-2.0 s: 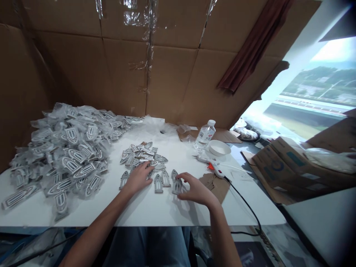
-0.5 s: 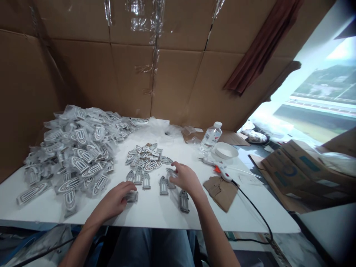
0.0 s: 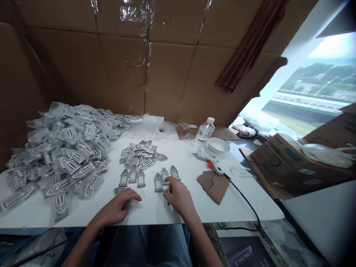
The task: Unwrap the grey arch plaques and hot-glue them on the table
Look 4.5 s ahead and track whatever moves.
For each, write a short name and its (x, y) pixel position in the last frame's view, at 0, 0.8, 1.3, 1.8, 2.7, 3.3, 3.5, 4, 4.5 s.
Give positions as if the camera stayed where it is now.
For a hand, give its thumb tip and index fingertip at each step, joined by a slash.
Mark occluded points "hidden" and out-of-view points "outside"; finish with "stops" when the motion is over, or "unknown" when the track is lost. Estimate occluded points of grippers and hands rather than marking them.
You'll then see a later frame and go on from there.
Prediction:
grey arch plaque: (175, 194) (166, 189) (176, 196) stops
grey arch plaque: (120, 191) (116, 202) (120, 196) (119, 197) (117, 200) stops
grey arch plaque: hidden hidden (144, 156) (154, 170) (154, 196) (144, 190) (141, 188) (146, 197) hidden
grey arch plaque: hidden hidden hidden hidden (133, 160) (135, 186) (133, 192) (137, 201) (134, 197)
left hand: (124, 209)/(140, 201) (119, 206)/(128, 197) (117, 206)/(134, 192) (137, 200)/(146, 194) (133, 162)/(135, 160) (138, 186)/(140, 180) (136, 192)/(138, 185) (138, 208)/(141, 197) (128, 196)/(129, 187)
right hand: (168, 192)/(165, 183) (168, 191)/(162, 177) (150, 164)/(144, 160) (154, 170)/(154, 165) (159, 197)/(157, 189) (137, 193)/(136, 184) (141, 196)/(139, 198) (149, 202)/(146, 188) (141, 188)/(138, 183)

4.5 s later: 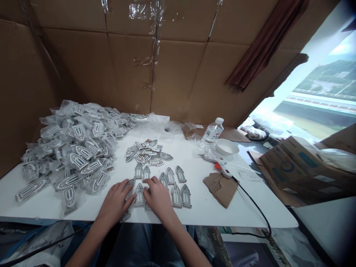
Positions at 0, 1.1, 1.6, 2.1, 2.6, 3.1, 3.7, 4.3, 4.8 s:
grey arch plaque: (125, 216) (125, 216) (125, 201) (129, 195) (148, 193) stops
grey arch plaque: hidden (150, 198) (150, 200) (150, 200) (150, 200) hidden hidden (166, 195) (166, 193)
grey arch plaque: (131, 182) (135, 178) (133, 176) (133, 176) (137, 176) (129, 175) (136, 173) stops
grey arch plaque: (139, 171) (139, 171) (139, 171) (139, 171) (139, 171) (144, 173) (147, 171) stops
grey arch plaque: (146, 173) (146, 173) (146, 173) (146, 173) (156, 175) stops
left hand: (134, 195)/(135, 185) (140, 186)/(140, 173) (130, 203)/(131, 184) (131, 201)/(130, 181) (135, 186)/(139, 179) (135, 188)/(135, 177) (153, 206)/(153, 183) (157, 200)/(155, 180) (159, 199)/(159, 180)
right hand: (147, 188)/(144, 182) (147, 200)/(146, 188) (158, 195)/(159, 184) (157, 190)/(157, 180) (147, 184)/(149, 181) (139, 187)/(142, 181) (164, 196)/(164, 180) (167, 194)/(164, 181) (167, 188)/(170, 176)

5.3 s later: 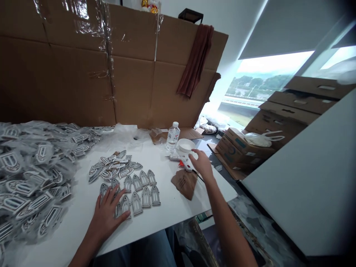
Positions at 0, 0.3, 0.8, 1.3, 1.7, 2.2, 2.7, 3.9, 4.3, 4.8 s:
stack of translucent white film pieces: hidden hidden hidden hidden hidden (187, 145) (194, 142) (102, 199) (99, 185) (99, 178)
left hand: (126, 209)/(125, 190) (125, 205)/(124, 189) (124, 204)/(125, 190) (124, 205)/(126, 192) (123, 204)/(125, 192) (122, 204)/(123, 192) (119, 202)/(120, 189) (102, 188)/(110, 184) (99, 176)/(108, 172) (99, 168)/(105, 167)
right hand: (189, 154)/(190, 150) (186, 144)/(188, 142) (183, 147)/(185, 147) (185, 140)/(187, 141) (183, 144)/(185, 144) (186, 142)/(188, 142) (191, 139)/(192, 138) (110, 196)/(96, 189) (109, 183)/(102, 176) (105, 181)/(105, 178)

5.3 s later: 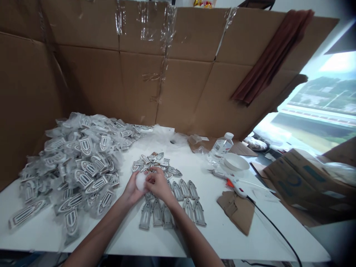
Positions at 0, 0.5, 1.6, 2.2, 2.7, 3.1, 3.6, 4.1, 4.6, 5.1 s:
stack of translucent white film pieces: (141, 181) (136, 178) (134, 178) (137, 179) (138, 180) (137, 178) (136, 178) stops
left hand: (141, 171)/(147, 171) (135, 170)/(141, 168) (132, 169)/(138, 168) (134, 170)/(141, 169) (137, 171)/(142, 170) (136, 171)/(140, 170) (135, 171)/(140, 169) stops
right hand: (148, 184)/(146, 181) (157, 171)/(158, 171) (149, 188)/(145, 188) (141, 190)/(141, 184) (148, 178)/(147, 177) (158, 183)/(155, 181) (157, 185)/(153, 181) (142, 200)/(141, 190) (146, 195)/(143, 188) (170, 185)/(166, 183)

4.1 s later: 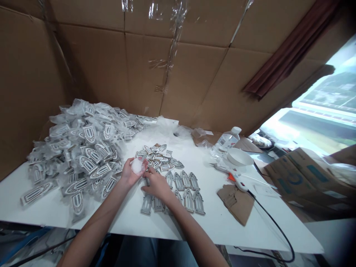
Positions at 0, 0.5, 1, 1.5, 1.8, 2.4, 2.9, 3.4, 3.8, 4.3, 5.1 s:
right hand: (145, 188)/(144, 178) (149, 184)/(146, 177) (172, 175)/(168, 174) (172, 179)/(167, 175) (172, 182)/(171, 175) (164, 181)/(162, 174) (145, 189)/(142, 180) (144, 190)/(142, 181) (144, 189)/(141, 180) (144, 189)/(141, 180) (144, 184)/(140, 178)

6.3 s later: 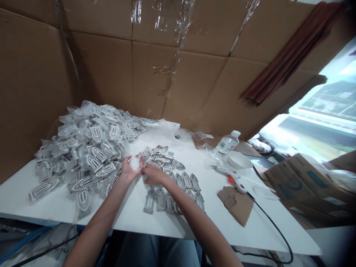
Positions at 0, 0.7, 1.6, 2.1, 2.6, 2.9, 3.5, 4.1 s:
stack of translucent white film pieces: (135, 163) (136, 164) (139, 166) (139, 166) (139, 166) (139, 165) (146, 167) (156, 171)
left hand: (133, 157)/(137, 156) (134, 158)/(139, 156) (139, 161)/(143, 159) (139, 160)/(143, 158) (138, 160)/(143, 157) (138, 159)/(143, 158) (145, 160)/(150, 158) (156, 165)/(160, 163)
right hand: (146, 182)/(143, 176) (170, 173)/(169, 173) (178, 187)/(174, 185) (149, 182)/(150, 176) (148, 181)/(149, 179) (149, 182)/(149, 180) (153, 177)/(153, 169) (170, 176)/(171, 177)

